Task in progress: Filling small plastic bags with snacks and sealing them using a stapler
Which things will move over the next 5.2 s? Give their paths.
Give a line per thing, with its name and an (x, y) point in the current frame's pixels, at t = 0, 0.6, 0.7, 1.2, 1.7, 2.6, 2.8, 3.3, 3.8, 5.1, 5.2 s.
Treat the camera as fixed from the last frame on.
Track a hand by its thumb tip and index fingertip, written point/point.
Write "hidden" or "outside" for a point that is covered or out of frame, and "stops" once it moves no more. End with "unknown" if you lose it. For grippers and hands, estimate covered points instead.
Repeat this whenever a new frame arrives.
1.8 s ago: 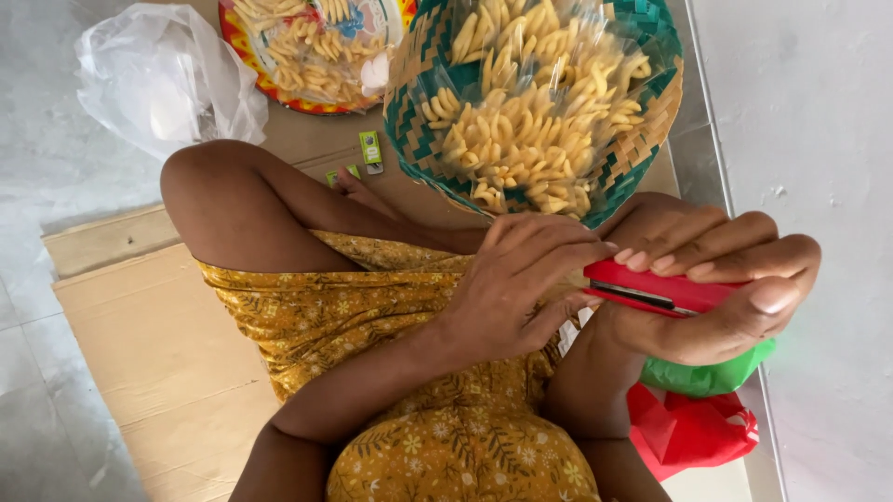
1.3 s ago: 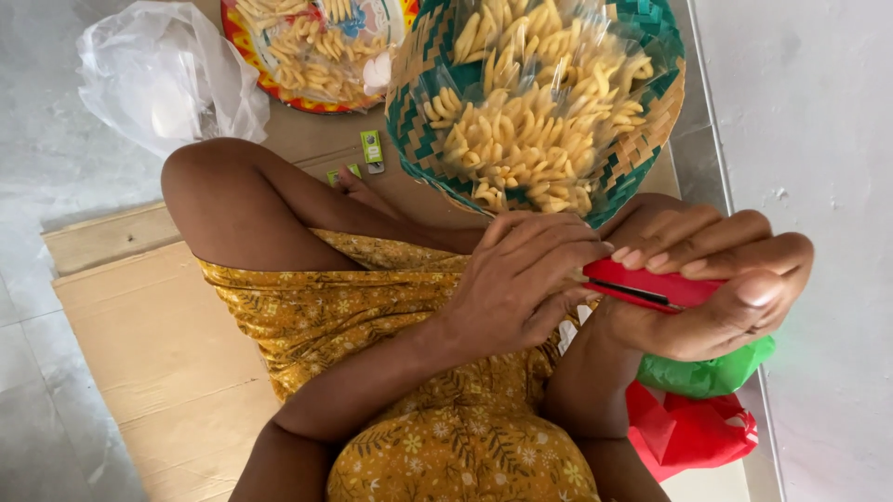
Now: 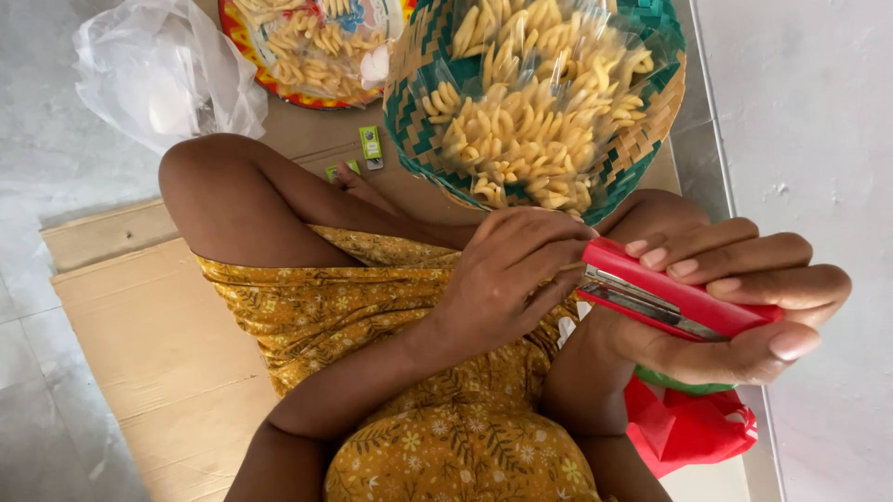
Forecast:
red stapler: (670, 294) (664, 290) (662, 292) (633, 286) (693, 268) (716, 242) (707, 236) (706, 225) (734, 246) (762, 268) (751, 267)
small clear bag of yellow snacks: (561, 273) (563, 281) (562, 277) (555, 280) (556, 262) outside outside outside (251, 2) stops
small clear bag of yellow snacks: hidden hidden hidden hidden hidden hidden hidden hidden hidden (419, 150) (446, 173)
left hand: (578, 275)/(587, 252) (589, 297)/(595, 243) (589, 300)/(596, 231) (578, 290)/(593, 246) (560, 275)/(585, 252) (277, 13)/outside (262, 47)/(265, 27) (276, 40)/(282, 37) (289, 19)/(280, 25) (426, 132)/(413, 117) (461, 156)/(454, 133)
right hand: (797, 343)/(741, 289) (784, 345)/(750, 295) (770, 336)/(735, 293) (729, 274)/(706, 275) (803, 334)/(767, 243) (810, 284)/(792, 227) (790, 271)/(799, 212) (780, 245)/(825, 202) (854, 271)/(805, 237) outside/(833, 250) (887, 302)/(832, 249)

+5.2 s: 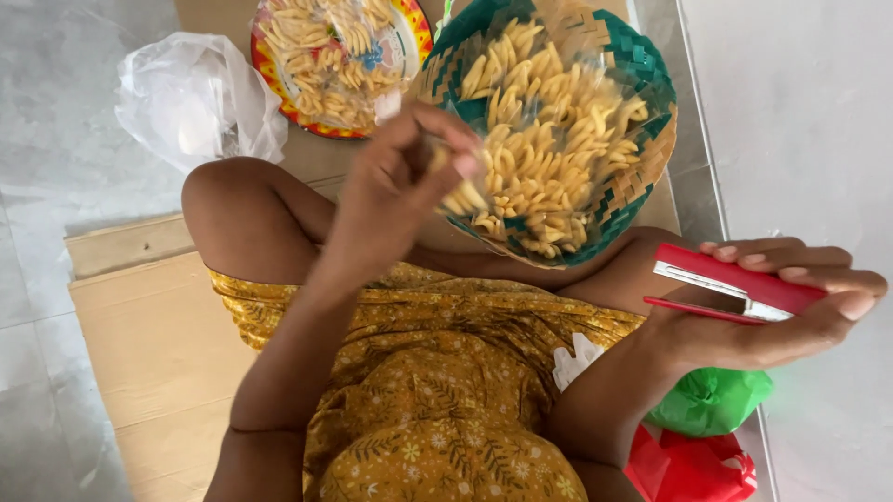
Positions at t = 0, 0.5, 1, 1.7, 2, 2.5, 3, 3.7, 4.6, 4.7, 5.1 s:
red stapler: (734, 286) (726, 302) (674, 296) (660, 305) (643, 306) (663, 297) (676, 312) (666, 305) (629, 301) (636, 299) (692, 289)
small clear bag of yellow snacks: (458, 184) (545, 259) (543, 282) (547, 293) (553, 296) (559, 281) (559, 272) (559, 280) (556, 294) (550, 290) (555, 264)
left hand: (472, 170)/(467, 148) (566, 277)/(573, 245) (574, 300)/(578, 276) (581, 326)/(588, 240) (576, 317)/(592, 265) (565, 301)/(580, 260) (561, 288)/(576, 251) (564, 293)/(577, 257) (575, 303)/(583, 265) (575, 308)/(581, 266) (552, 282)/(573, 245)
right hand: (854, 321)/(807, 272) (859, 384)/(794, 280) (792, 335)/(753, 286) (782, 351)/(746, 308) (693, 318)/(719, 303) (767, 330)/(754, 290) (791, 395)/(747, 314) (776, 361)/(731, 302) (715, 308)/(699, 297) (716, 318)/(714, 293) (809, 358)/(769, 283)

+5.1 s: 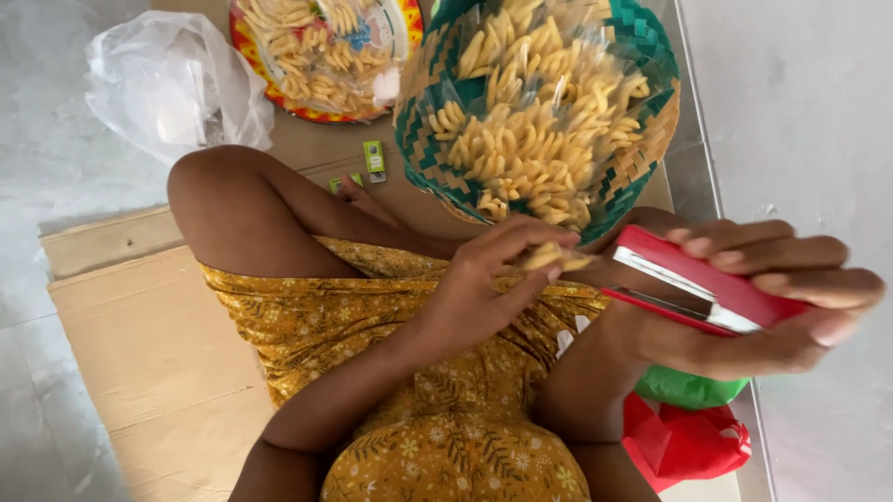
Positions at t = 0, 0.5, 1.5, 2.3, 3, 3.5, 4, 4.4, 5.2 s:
red stapler: (698, 284) (737, 271) (716, 256) (732, 265) (729, 280) (742, 293) (735, 292) (703, 293) (738, 322)
small clear bag of yellow snacks: (555, 259) (301, 52) (295, 42) (292, 48) (295, 60) (295, 60) (295, 60) (295, 60) hidden
small clear bag of yellow snacks: hidden hidden hidden hidden hidden (507, 215) (535, 222) (530, 233) (563, 267)
left hand: (552, 276)/(573, 238) (303, 72)/(295, 43) (285, 79)/(284, 54) (295, 94)/(284, 53) (493, 235)/(488, 229) (500, 241)/(504, 226) (519, 239)/(536, 209) (535, 246)/(561, 177) (590, 287)/(601, 242)
right hand: (822, 357)/(777, 276) (856, 324)/(809, 257) (742, 249)/(797, 292) (846, 311)/(803, 244) (871, 323)/(802, 267) (883, 346)/(817, 283) (877, 341)/(812, 280) (829, 340)/(774, 277) outside/(817, 318)

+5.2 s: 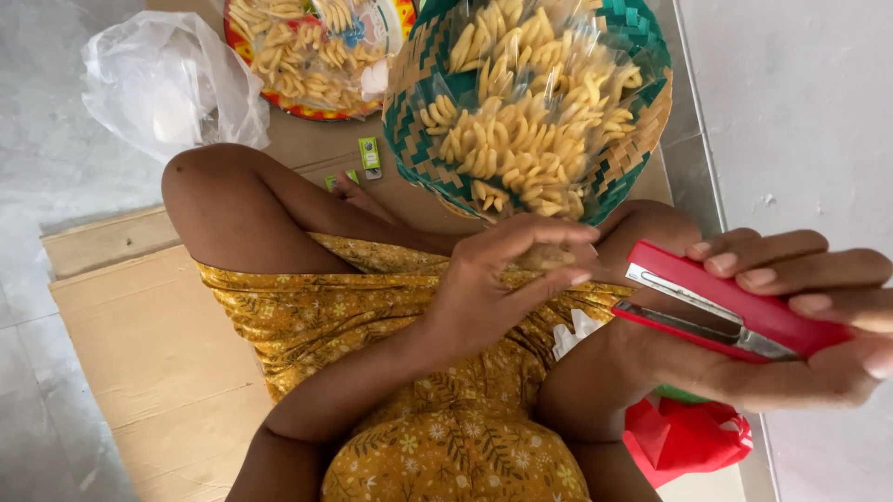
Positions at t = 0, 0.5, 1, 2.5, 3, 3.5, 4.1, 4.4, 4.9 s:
red stapler: (721, 307) (693, 306) (704, 298) (674, 306) (638, 301) (676, 288) (655, 293) stops
small clear bag of yellow snacks: (550, 257) (554, 285) (557, 281) (548, 288) (551, 294) (553, 276) (548, 283) stops
left hand: (578, 276)/(587, 231) (584, 301)/(586, 272) (584, 299)/(594, 265) (577, 303)/(580, 274) (573, 303)/(591, 264) (572, 294)/(579, 271) (570, 279)/(568, 262) (570, 283)/(568, 269) (579, 307)/(581, 230)
right hand: (876, 386)/(802, 301) (809, 399)/(778, 296) (831, 381)/(782, 285) (797, 351)/(759, 300) (718, 298)/(715, 296) (802, 298)/(785, 285) (743, 333)/(728, 283) (780, 336)/(735, 283) (772, 322)/(753, 292)

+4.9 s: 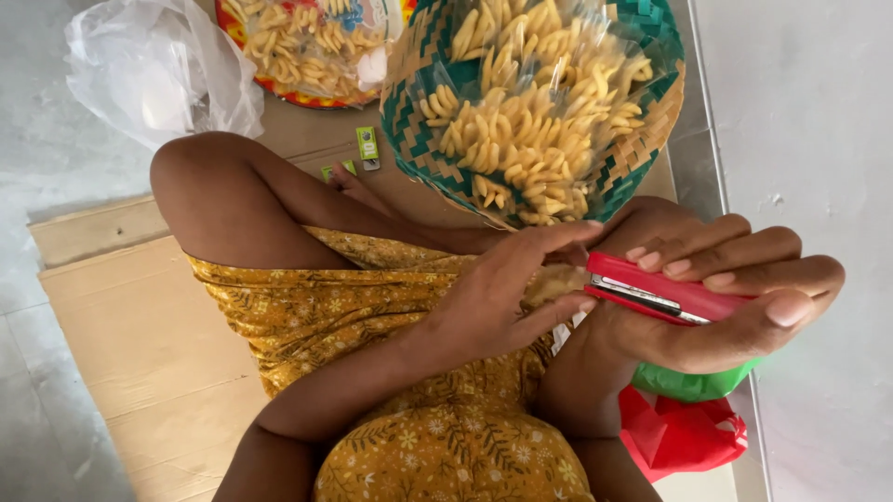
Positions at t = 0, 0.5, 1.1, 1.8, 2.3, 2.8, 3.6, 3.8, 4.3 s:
red stapler: (664, 291) (622, 293) (639, 285) (695, 252) (686, 242) (745, 255) (774, 289) (787, 294) (747, 290)
small clear bag of yellow snacks: (555, 284) (558, 285) (550, 271) (271, 6) outside outside hidden hidden hidden
small clear bag of yellow snacks: hidden hidden hidden hidden hidden hidden (546, 179) (525, 180) (535, 211)
left hand: (583, 305)/(588, 227) (562, 295)/(589, 250) (551, 283)/(566, 257) (247, 6)/outside (255, 38)/(263, 15) (276, 15)/outside (532, 208)/(531, 208) (539, 189)/(536, 190) (546, 221)/(544, 151)
right hand: (785, 326)/(766, 294) (718, 292)/(704, 293) (726, 322)/(720, 271) (748, 217)/(755, 235) (784, 285)/(784, 240) (864, 298)/(844, 257) outside/(855, 296) outside/(876, 287) outside/(835, 290)

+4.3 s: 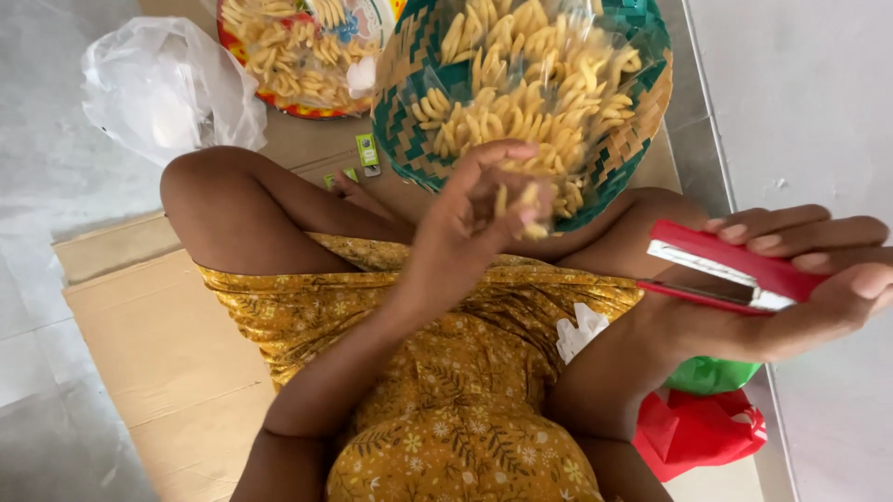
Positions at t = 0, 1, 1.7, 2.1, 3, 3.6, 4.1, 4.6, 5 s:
red stapler: (731, 272) (650, 282) (645, 289) (624, 286) (677, 289) (664, 285) (666, 286) (667, 283) (626, 281)
small clear bag of yellow snacks: (523, 205) (545, 271) (551, 283) (554, 285) (562, 257) (565, 266) (562, 276) (560, 276) (549, 279)
left hand: (534, 215)/(528, 146) (567, 284)/(565, 266) (582, 302)/(597, 244) (549, 281)/(584, 249) (565, 273)/(572, 241) (566, 276)/(571, 245) (570, 282)/(573, 252) (571, 283)/(574, 251) (567, 285)/(577, 238)
right hand: (885, 292)/(819, 267) (774, 336)/(745, 281) (756, 316)/(718, 284) (728, 298)/(692, 279) (787, 405)/(751, 285) (762, 381)/(728, 281) (781, 373)/(733, 285) (806, 344)/(732, 282) (609, 297)/(676, 275)

